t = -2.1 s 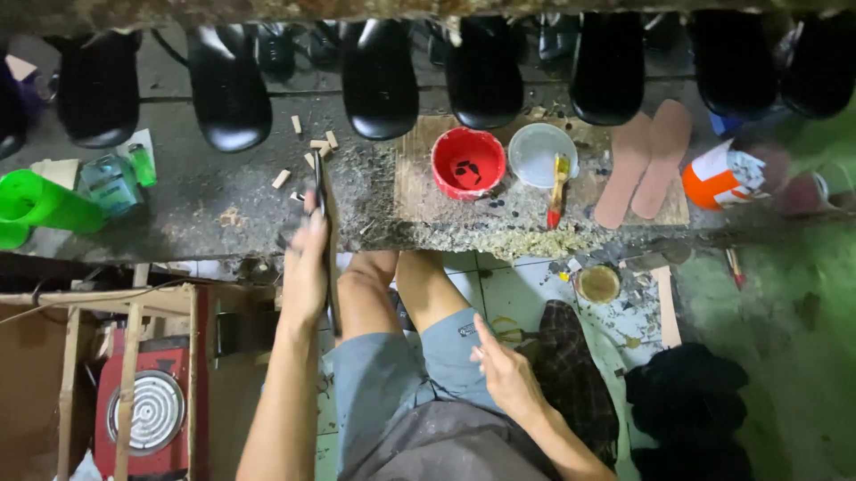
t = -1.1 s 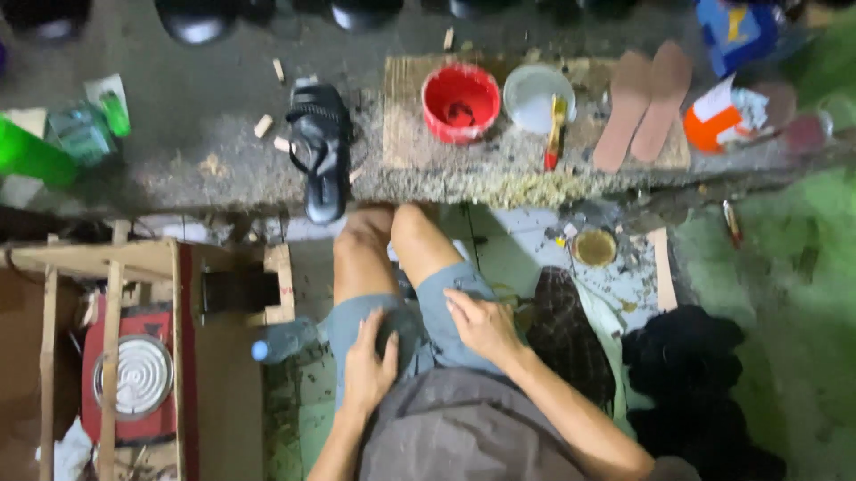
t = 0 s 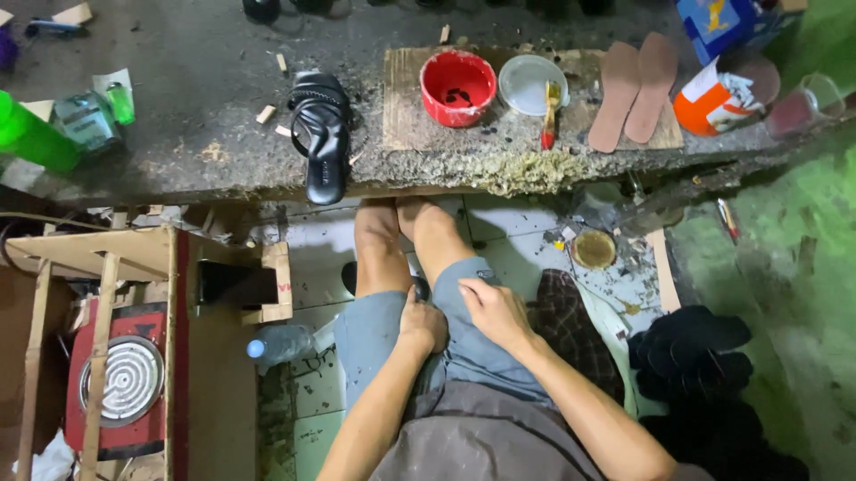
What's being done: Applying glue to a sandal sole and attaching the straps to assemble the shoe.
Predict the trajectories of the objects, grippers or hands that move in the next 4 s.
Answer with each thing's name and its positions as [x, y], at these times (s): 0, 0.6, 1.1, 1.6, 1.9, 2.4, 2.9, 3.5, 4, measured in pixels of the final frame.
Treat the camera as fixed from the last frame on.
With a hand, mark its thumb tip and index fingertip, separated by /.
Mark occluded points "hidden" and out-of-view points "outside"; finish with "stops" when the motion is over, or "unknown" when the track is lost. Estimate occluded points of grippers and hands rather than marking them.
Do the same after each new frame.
left hand: [439, 324]/[431, 320] [441, 326]/[435, 311] [433, 322]/[426, 312] [434, 324]/[425, 311] [435, 319]/[425, 307] [432, 313]/[426, 308] [437, 314]/[432, 306] [437, 313]/[431, 303] [440, 306]/[434, 298]
right hand: [465, 289]/[458, 282] [433, 288]/[423, 278] [443, 279]/[435, 273] [441, 281]/[432, 277] [440, 277]/[433, 273] [436, 273]/[430, 272] [437, 270]/[431, 271] [429, 252]/[427, 248] [432, 252]/[430, 250]

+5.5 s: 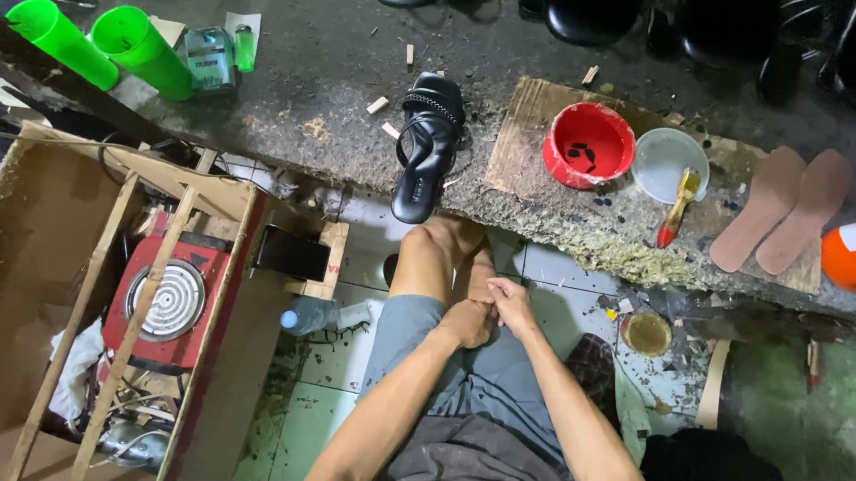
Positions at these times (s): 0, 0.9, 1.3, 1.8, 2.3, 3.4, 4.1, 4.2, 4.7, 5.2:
left hand: [493, 321]/[485, 321] [490, 306]/[485, 303] [461, 296]/[432, 247] [451, 270]/[447, 255] [452, 275]/[445, 251] [453, 273]/[445, 250] [458, 269]/[435, 246] [445, 265]/[443, 247] [441, 267]/[456, 256] [461, 277]/[416, 245]

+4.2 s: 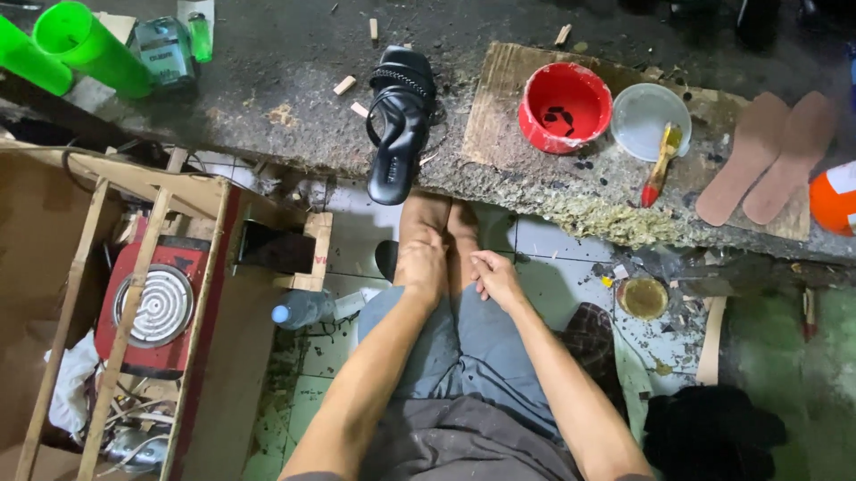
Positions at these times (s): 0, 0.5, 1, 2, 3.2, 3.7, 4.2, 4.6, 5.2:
black strappy sandal with tan underside: [399, 126] [399, 126] [399, 126] [401, 110] [459, 313] [451, 339] [436, 341] [423, 334] [437, 345]
left hand: [433, 245]/[429, 227] [427, 247]/[442, 234] [447, 254]/[400, 227] [449, 160]/[414, 123] [426, 292]/[465, 261] [432, 324]/[460, 290] [424, 321]/[449, 287] [386, 306]/[422, 273] [421, 318]/[458, 279]
right hand: [474, 260]/[468, 256] [473, 260]/[466, 256] [474, 258]/[468, 255] [517, 259]/[528, 221] [527, 285]/[507, 231] [516, 302]/[502, 257] [477, 313]/[473, 271] [574, 107]/[614, 72] [491, 335]/[466, 301]

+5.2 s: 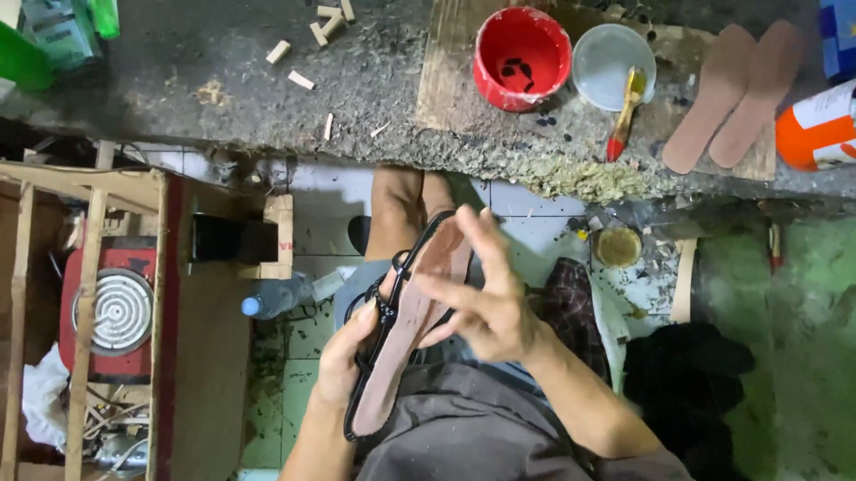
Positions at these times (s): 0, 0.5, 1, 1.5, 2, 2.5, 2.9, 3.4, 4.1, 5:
black strappy sandal with tan underside: [404, 325] [409, 339] [408, 329] [400, 318] [370, 317] [409, 322] [408, 325] [397, 319] [397, 308] [413, 330]
left hand: [375, 305]/[415, 258] [390, 326]/[413, 281] [397, 319]/[421, 280] [385, 302]/[401, 262] [304, 296]/[354, 259] [355, 296]/[409, 254] [370, 298]/[411, 254] [340, 289]/[396, 248] [349, 274]/[405, 240] [380, 307]/[420, 270]
right hand: [451, 315]/[423, 281] [452, 303]/[437, 267] [442, 325]/[425, 284] [458, 244]/[437, 232] [536, 62]/[538, 28] [436, 313]/[418, 263] [433, 329]/[414, 281] [462, 222]/[441, 185] [447, 296]/[423, 254] [452, 332]/[423, 298]

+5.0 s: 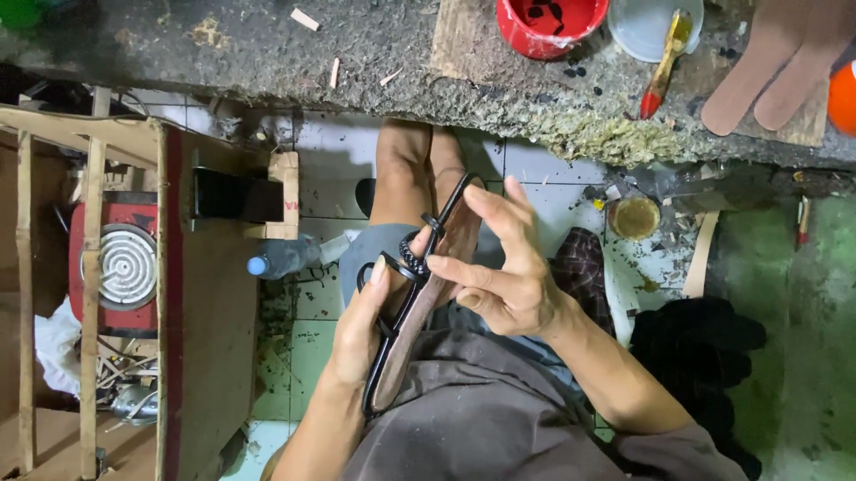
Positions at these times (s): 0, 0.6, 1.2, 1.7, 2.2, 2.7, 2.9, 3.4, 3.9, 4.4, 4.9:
black strappy sandal with tan underside: [421, 294] [424, 299] [422, 292] [427, 284] [422, 270] [407, 260] [397, 252] [416, 243] [420, 258] [409, 256] [422, 247]
left hand: [388, 268]/[431, 232] [393, 276]/[435, 240] [392, 278]/[430, 241] [395, 258]/[435, 233] [400, 256]/[433, 225] [350, 237]/[382, 252] [328, 222]/[354, 268] [363, 209]/[378, 255] [377, 220]/[438, 198] [352, 227]/[377, 248] [373, 214]/[436, 192]
right hand: [463, 297]/[433, 261] [461, 294]/[440, 256] [462, 291]/[437, 252] [456, 291]/[449, 240] [475, 285]/[440, 256] [551, 40]/outside outside [452, 248]/[424, 201] [441, 264]/[430, 217] outside/[553, 14] [481, 272]/[439, 246]

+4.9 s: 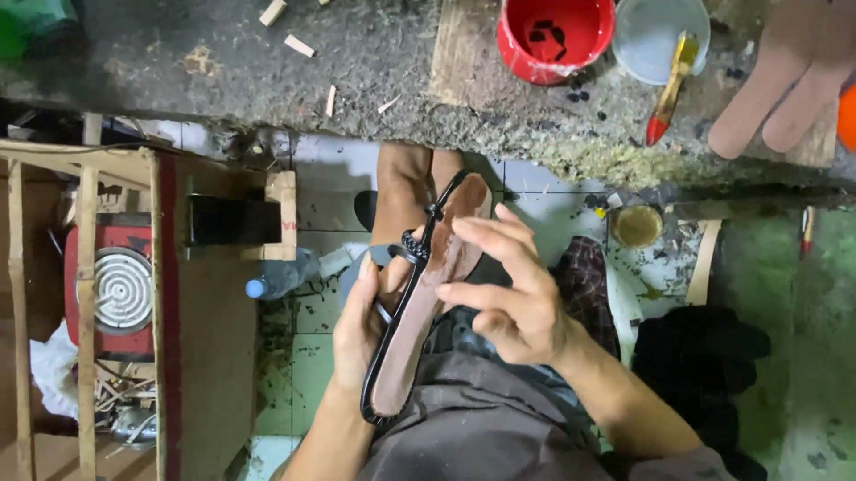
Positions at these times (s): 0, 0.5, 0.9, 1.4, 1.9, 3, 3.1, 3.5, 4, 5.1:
black strappy sandal with tan underside: [423, 294] [430, 317] [434, 324] [433, 327] [428, 316] [418, 278] [422, 281] [421, 275] [427, 270] [432, 290]
left hand: [371, 261]/[436, 235] [389, 281]/[444, 250] [392, 293]/[449, 263] [387, 293]/[449, 273] [383, 279]/[442, 268] [355, 263]/[401, 240] [357, 265]/[406, 238] [358, 263]/[402, 245] [372, 256]/[414, 236] [386, 280]/[427, 257]
right hand: [484, 328]/[440, 292] [461, 325]/[444, 273] [466, 350]/[443, 291] [465, 346]/[447, 289] [455, 364]/[430, 299] [580, 63]/[547, 36] [571, 21]/[542, 20] [637, 39]/[587, 34] [451, 347]/[424, 293] [461, 310]/[438, 271]

